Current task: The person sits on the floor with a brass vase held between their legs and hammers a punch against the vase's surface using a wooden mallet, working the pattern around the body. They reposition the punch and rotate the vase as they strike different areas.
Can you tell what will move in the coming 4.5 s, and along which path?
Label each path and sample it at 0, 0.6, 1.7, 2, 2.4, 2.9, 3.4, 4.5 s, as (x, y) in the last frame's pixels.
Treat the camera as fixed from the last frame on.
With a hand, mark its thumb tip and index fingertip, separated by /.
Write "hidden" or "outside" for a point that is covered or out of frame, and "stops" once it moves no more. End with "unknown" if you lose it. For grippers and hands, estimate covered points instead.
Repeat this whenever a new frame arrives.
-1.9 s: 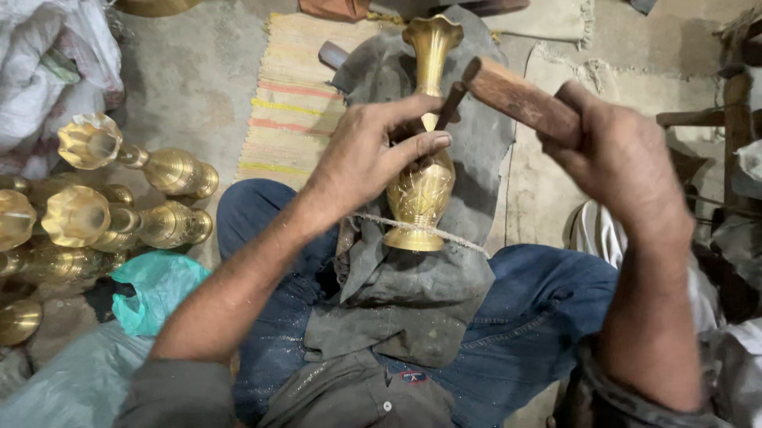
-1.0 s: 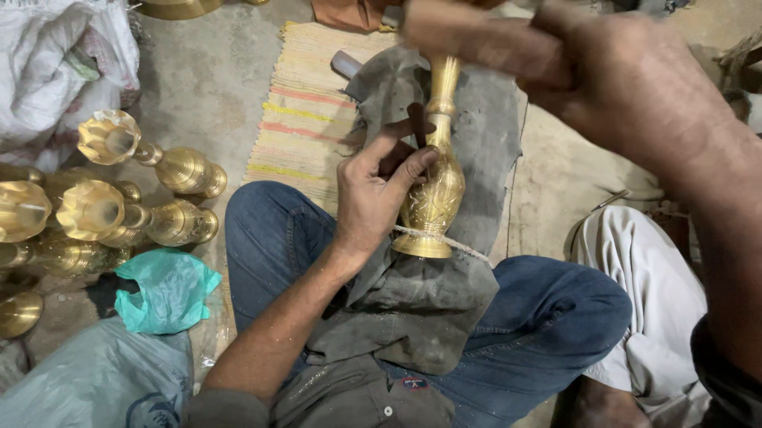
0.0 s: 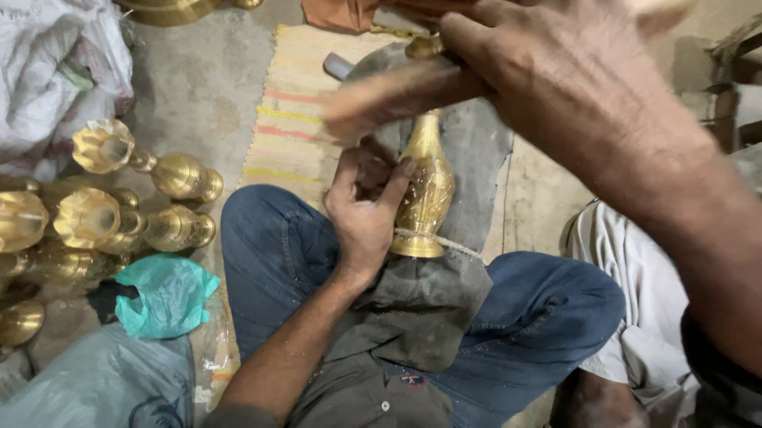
dark metal punch: (379, 151) (418, 129) (421, 154) stops
wooden mallet stick: (488, 69) (518, 92) (483, 101) (480, 123) (478, 128) (484, 97) (485, 104) (504, 100)
left hand: (410, 156)/(389, 153) (430, 151)/(424, 132) (430, 176)/(420, 153) (428, 175)/(416, 152) (429, 178)/(420, 157) stops
right hand: (480, 71)/(478, 43) (522, 118)/(543, 89) (494, 143)/(485, 101) (492, 136)/(490, 107) (494, 144)/(491, 112) (489, 136)/(490, 97) (496, 144)/(491, 112) (499, 137)/(504, 105)

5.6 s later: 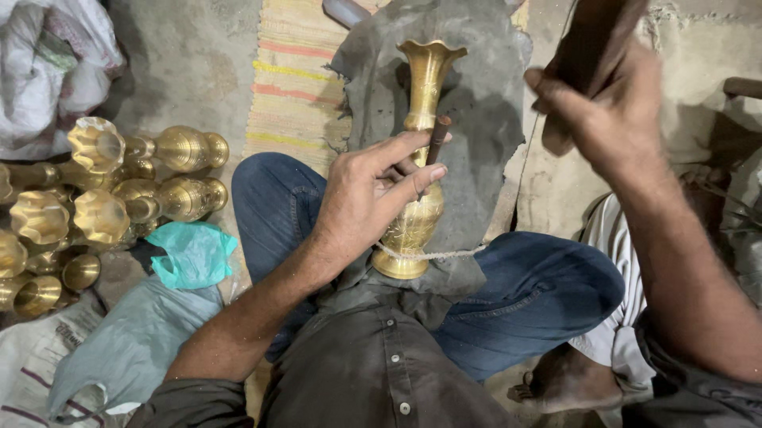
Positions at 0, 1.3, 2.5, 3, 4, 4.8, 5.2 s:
dark metal punch: (436, 146) (439, 154) (440, 160) (426, 152) (399, 167) (404, 166) (405, 169)
wooden mallet stick: (589, 62) (542, 97) (598, 73) (563, 86) (498, 28) (504, 82) (529, 70)
left hand: (438, 176)/(431, 133) (439, 183)/(434, 144) (438, 186)/(438, 149) (429, 183)/(430, 145) (418, 183)/(397, 164) (419, 185)/(400, 159) (421, 188)/(404, 152)
right hand: (537, 83)/(552, 81) (527, 128)/(558, 123) (543, 117)/(542, 123) (533, 125)/(556, 103) (495, 56)/(515, 31) (525, 106)/(542, 68) (534, 121)/(540, 71)

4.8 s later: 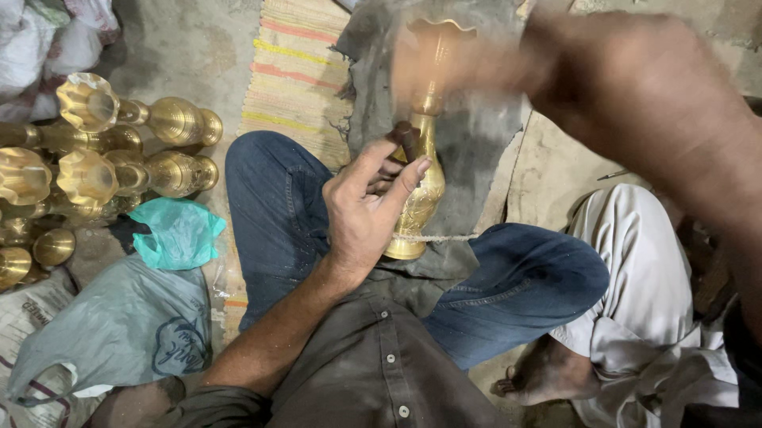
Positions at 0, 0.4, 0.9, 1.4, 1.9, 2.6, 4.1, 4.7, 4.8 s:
dark metal punch: (410, 146) (411, 148) (416, 148) (417, 145) (418, 144) (417, 142) (421, 144) (424, 152) (427, 151)
wooden mallet stick: (512, 65) (537, 54) (524, 91) (521, 90) (521, 92) (549, 20) (525, 102) (599, 78) (578, 77)
left hand: (423, 165)/(406, 139) (425, 167)/(411, 132) (428, 167)/(409, 132) (428, 165)/(411, 133) (428, 165)/(416, 130) (427, 171)/(422, 129) (428, 173)/(423, 144) (433, 175)/(434, 137) (432, 175)/(434, 137)
right hand: (530, 90)/(549, 53) (538, 106)/(548, 54) (542, 91)/(552, 51) (540, 98)/(556, 64) (535, 96)/(550, 66) (562, 61)/(590, 61) (547, 106)/(564, 82) (547, 110)/(588, 45) (550, 122)/(578, 80)

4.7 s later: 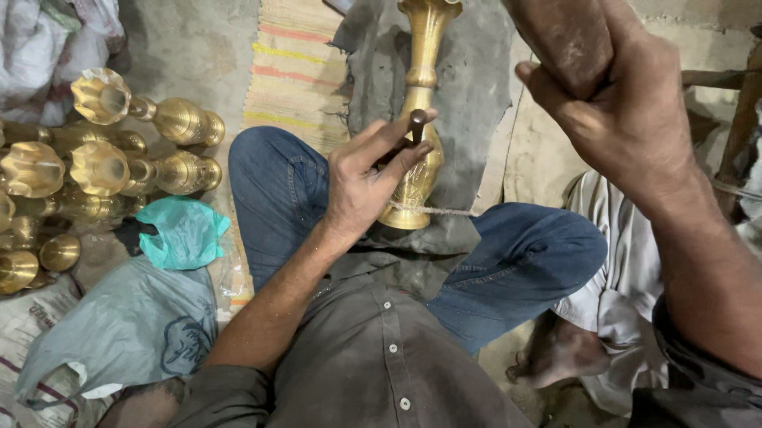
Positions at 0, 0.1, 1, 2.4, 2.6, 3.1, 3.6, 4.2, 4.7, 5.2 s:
dark metal punch: (417, 128) (420, 127) (356, 107) (446, 141) (442, 146) (450, 145) (437, 110) (460, 148) stops
wooden mallet stick: (569, 42) (551, 45) (447, 123) (594, 149) (526, 149) (559, 149) (547, 142) (522, 141) (564, 140) (526, 158)
left hand: (427, 151)/(426, 112) (426, 151)/(426, 112) (371, 127)/(365, 91) (436, 165)/(452, 130) (439, 165)/(449, 129) (438, 168)/(457, 133) (439, 140)/(447, 106) (446, 173)/(458, 144) (453, 169)/(467, 140) (451, 168)/(461, 140)
right hand: (526, 75)/(557, 13) (530, 90)/(551, 47) (408, 181)/(452, 107) (540, 146)/(571, 130) (537, 168)/(555, 145) (546, 169)/(580, 134) (526, 156)/(556, 154) (519, 161)/(541, 139) (527, 169)/(544, 170) (531, 161)/(547, 167)

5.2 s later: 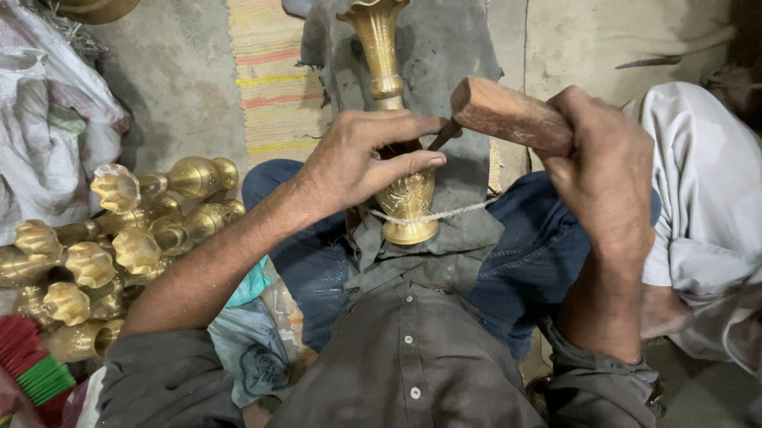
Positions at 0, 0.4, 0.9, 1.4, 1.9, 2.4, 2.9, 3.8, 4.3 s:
dark metal punch: (442, 138) (444, 132) (442, 132) (442, 128) (441, 126) (442, 130) (440, 127) (436, 126) (434, 123)
wooden mallet stick: (526, 121) (561, 97) (523, 116) (529, 107) (544, 86) (516, 115) (521, 108) (520, 103) (557, 60)
right hand: (534, 123)/(553, 126) (553, 144)/(543, 126) (531, 131)/(552, 118) (534, 127)/(550, 107) (530, 129)/(555, 119) (530, 137)/(538, 117) (525, 125)/(537, 112) (528, 122)/(539, 92) (523, 107)/(558, 101)

